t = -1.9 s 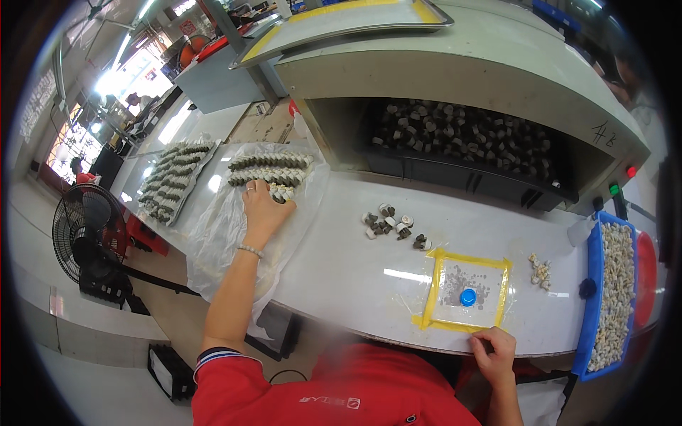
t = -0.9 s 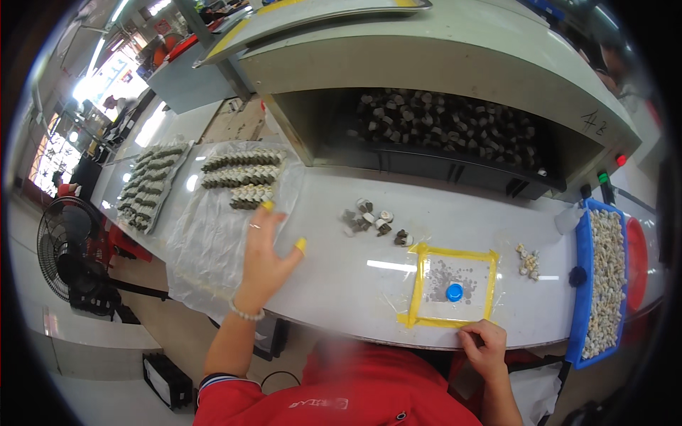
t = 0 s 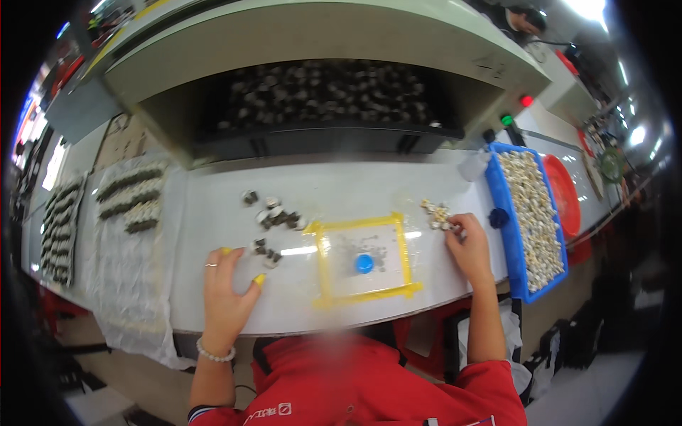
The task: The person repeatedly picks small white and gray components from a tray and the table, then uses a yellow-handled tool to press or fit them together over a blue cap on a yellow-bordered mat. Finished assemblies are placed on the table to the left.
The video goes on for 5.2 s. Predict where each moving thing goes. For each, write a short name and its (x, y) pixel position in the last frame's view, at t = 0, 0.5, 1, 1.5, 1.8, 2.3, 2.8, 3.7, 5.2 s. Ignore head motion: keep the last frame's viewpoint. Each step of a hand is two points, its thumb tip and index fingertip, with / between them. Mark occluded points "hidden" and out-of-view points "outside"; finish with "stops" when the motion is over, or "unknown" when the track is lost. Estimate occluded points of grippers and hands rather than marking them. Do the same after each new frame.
gray and white figurine legs: (272, 259) (275, 270) (311, 283) (335, 283) (342, 286) (344, 288) (344, 292) hidden (220, 277)
white and yellow figurine top: (449, 226) (406, 267) (397, 272) (365, 262) (367, 262) (362, 280) (356, 288) hidden (228, 263)
gray and white figurine legs: (259, 247) (259, 247) (259, 247) (259, 247) (259, 247) (259, 247) (259, 247) (261, 239) (335, 282)
white and yellow figurine top: hidden hidden hidden hidden hidden hidden hidden (425, 260) (368, 263)
left hand: (254, 282)/(240, 253) (271, 278)/(272, 263) (316, 292)/(316, 274) (337, 294)/(334, 275) (338, 296)/(337, 280) (339, 297)/(338, 284) (340, 299)/(340, 288) (263, 258)/(258, 234) (338, 296)/(336, 275)
right hand: (451, 235)/(452, 223) (415, 272)/(409, 254) (404, 279)/(398, 263) (375, 270)/(366, 259) (377, 270)/(368, 256) (370, 289)/(358, 272) (366, 293)/(354, 281) (430, 267)/(431, 259) (377, 268)/(368, 259)

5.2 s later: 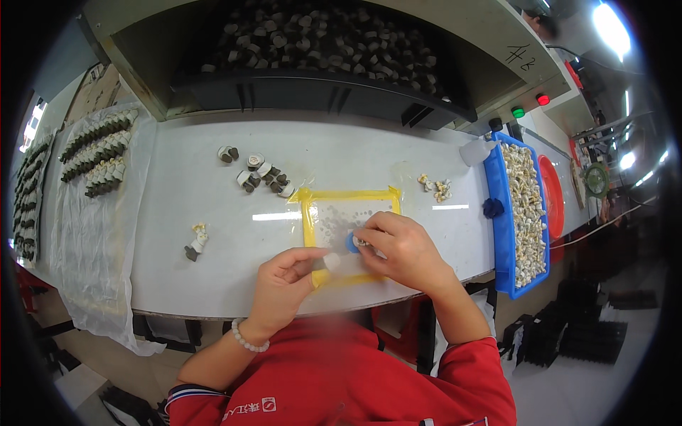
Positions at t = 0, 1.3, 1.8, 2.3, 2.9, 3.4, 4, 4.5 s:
gray and white figurine legs: (325, 262) (324, 278) (217, 252) (214, 252) stops
white and yellow figurine top: (360, 242) (344, 274) (223, 236) stops
gray and white figurine legs: (247, 181) (247, 181) (247, 181) (252, 189) (318, 263) (319, 266) (323, 269) (319, 273)
white and yellow figurine top: hidden hidden (440, 198) (385, 235) (380, 240) (358, 242) (345, 264) (334, 269)
left hand: (324, 276)/(323, 252) (320, 290)/(319, 271) (220, 263)/(214, 240) (252, 207)/(250, 183) (315, 273)/(313, 254) (318, 275)/(317, 256) (316, 278)/(316, 262) (319, 280)/(319, 267)
right hand: (370, 248)/(361, 237) (370, 266)/(356, 251) (439, 204)/(445, 195) (392, 245)/(384, 228) (384, 244)/(379, 233) (367, 250)/(359, 237) (353, 273)/(340, 255) (344, 277)/(333, 261)

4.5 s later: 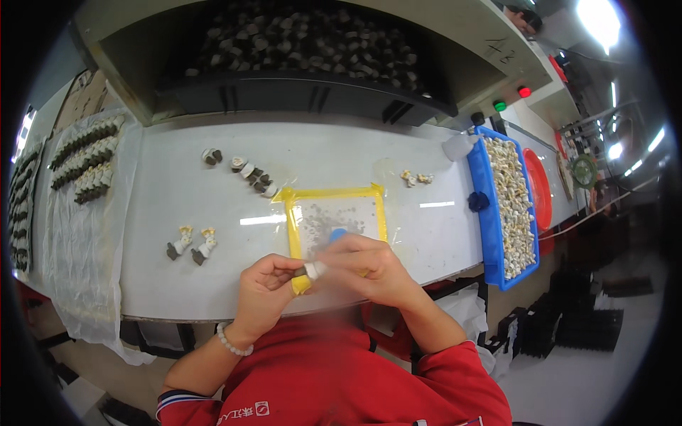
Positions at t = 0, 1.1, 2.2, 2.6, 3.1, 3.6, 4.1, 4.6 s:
gray and white figurine legs: (305, 272) hidden (212, 243) stops
white and yellow figurine top: (320, 267) (209, 225) stops
gray and white figurine legs: (266, 187) hidden (316, 265) (316, 266) (315, 272) (234, 261) stops
white and yellow figurine top: hidden (393, 211) (349, 240) (340, 258) (328, 264) (244, 245) stops
gray and white figurine legs: hidden (246, 176) (246, 176) (246, 176) (246, 176) (246, 176) (250, 178) (288, 249)
white and yellow figurine top: hidden (424, 176) (424, 176) (424, 176) (424, 176) (424, 176) (402, 199) (377, 230)
left hand: (306, 279)/(305, 266) (276, 221)/(285, 194) (310, 274)/(309, 258) (309, 275)/(309, 261) (315, 277)/(315, 267) (227, 276)/(224, 252) (247, 192)/(244, 176) (282, 247)/(299, 234)
right hand: (330, 275)/(318, 260) (401, 216)/(394, 202) (356, 246)/(346, 230) (344, 266)/(335, 248) (340, 270)/(327, 253) (438, 195)/(438, 180) (402, 209)/(396, 191) (383, 239)/(380, 229)

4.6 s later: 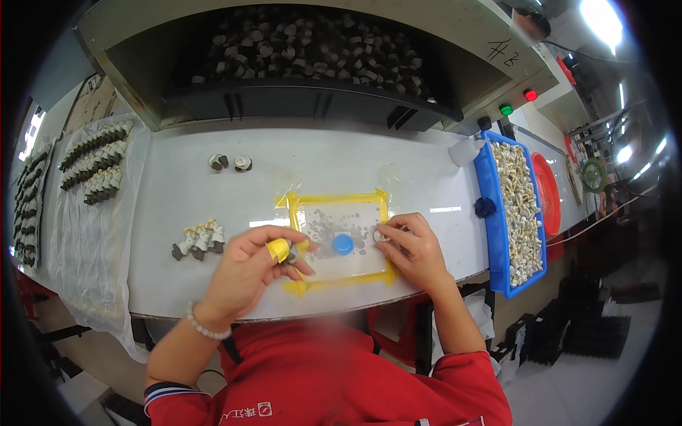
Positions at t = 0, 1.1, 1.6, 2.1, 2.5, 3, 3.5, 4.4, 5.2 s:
gray and white figurine legs: (290, 253) (316, 278) (321, 279) (318, 290) (285, 282) (243, 270) stops
white and yellow figurine top: (380, 235) (352, 245) (337, 275) (332, 286) (256, 259) stops
gray and white figurine legs: (243, 163) (243, 163) (243, 163) (243, 163) (243, 163) (243, 163) (254, 166) (299, 264) (303, 275)
gray and white figurine legs: (218, 163) (218, 163) (218, 163) (218, 163) (218, 163) (218, 163) (238, 202) (289, 283) (294, 295)
handful of white and yellow figurine tops: hidden hidden hidden hidden hidden hidden hidden (504, 187) (422, 199)
left hand: (285, 251)/(302, 239) (314, 289)/(313, 268) (316, 289)/(313, 274) (316, 300)/(313, 287) (242, 287)/(245, 271) (217, 230)/(204, 190) (243, 175)/(249, 158) (283, 262)/(297, 237) (292, 275)/(311, 249)
right hand: (387, 244)/(384, 234) (356, 254)/(350, 236) (342, 283)/(334, 264) (349, 285)/(340, 268) (515, 194)/(527, 183) (497, 187)/(509, 180) (491, 180)/(503, 179) (497, 182)/(502, 181) (414, 206)/(420, 192)

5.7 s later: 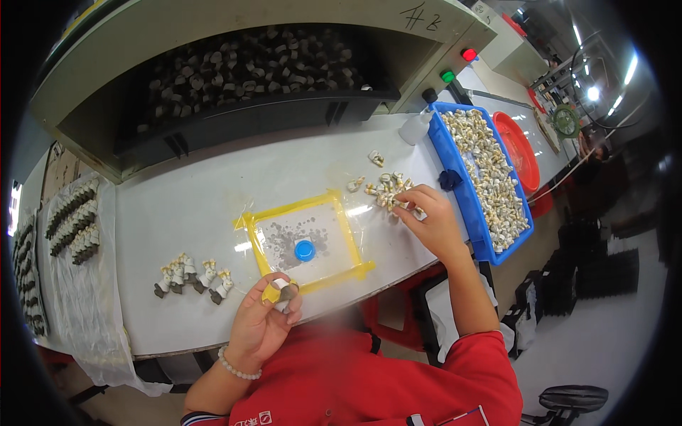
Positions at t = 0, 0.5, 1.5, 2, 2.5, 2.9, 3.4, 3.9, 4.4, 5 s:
gray and white figurine legs: (285, 289) (282, 293) (272, 299) (276, 306) (276, 286) (289, 284) (295, 289) (267, 312) hidden hidden
gray and white figurine legs: (282, 306) (281, 309) (278, 317) (278, 312) (277, 308) (276, 304) (275, 300) (241, 333) (224, 316) (291, 294)
white and yellow figurine top: (403, 206) (367, 216) (341, 247) (309, 250) (312, 248) (311, 264) (304, 281) (281, 307) (240, 285) (240, 285)
left hand: (270, 286)/(285, 278) (263, 281)/(279, 278) (268, 293)/(286, 281) (275, 308)/(278, 292) (270, 287)/(281, 274) (284, 291)/(284, 273) (293, 295)/(291, 280) (253, 325)/(247, 303) (219, 323)/(218, 298) (281, 299)/(283, 281)
right hand: (398, 217)/(401, 201) (370, 221)/(369, 212) (349, 253)/(343, 240) (322, 257)/(310, 245) (321, 256)/(314, 242) (320, 272)/(309, 255) (315, 289)/(302, 273) (297, 308)/(280, 298) (289, 275)/(277, 267) (387, 209)/(385, 198)

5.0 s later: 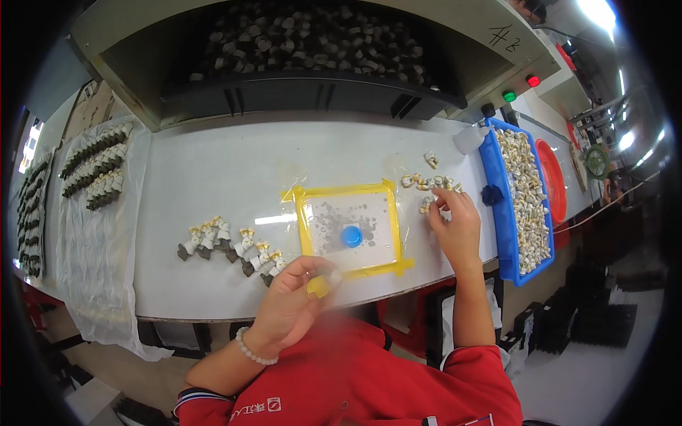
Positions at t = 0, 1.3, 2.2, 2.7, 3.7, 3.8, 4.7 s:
gray and white figurine legs: (329, 278) (335, 272) (343, 271) (344, 270) (346, 278) (345, 278) (292, 292)
white and yellow figurine top: (436, 201) (417, 216) (353, 235) (368, 257) (360, 274) (358, 274) (299, 270)
left hand: (322, 281)/(325, 263) (325, 276)/(332, 259) (338, 280)/(337, 261) (337, 279)/(336, 261) (342, 285)/(341, 273) (341, 283)/(340, 270) (281, 300)/(270, 277)
right hand: (432, 209)/(433, 198) (420, 223)/(421, 210) (366, 243)/(356, 230) (372, 267)/(363, 245) (371, 281)/(357, 263) (370, 280)/(357, 263) (320, 285)/(309, 271)

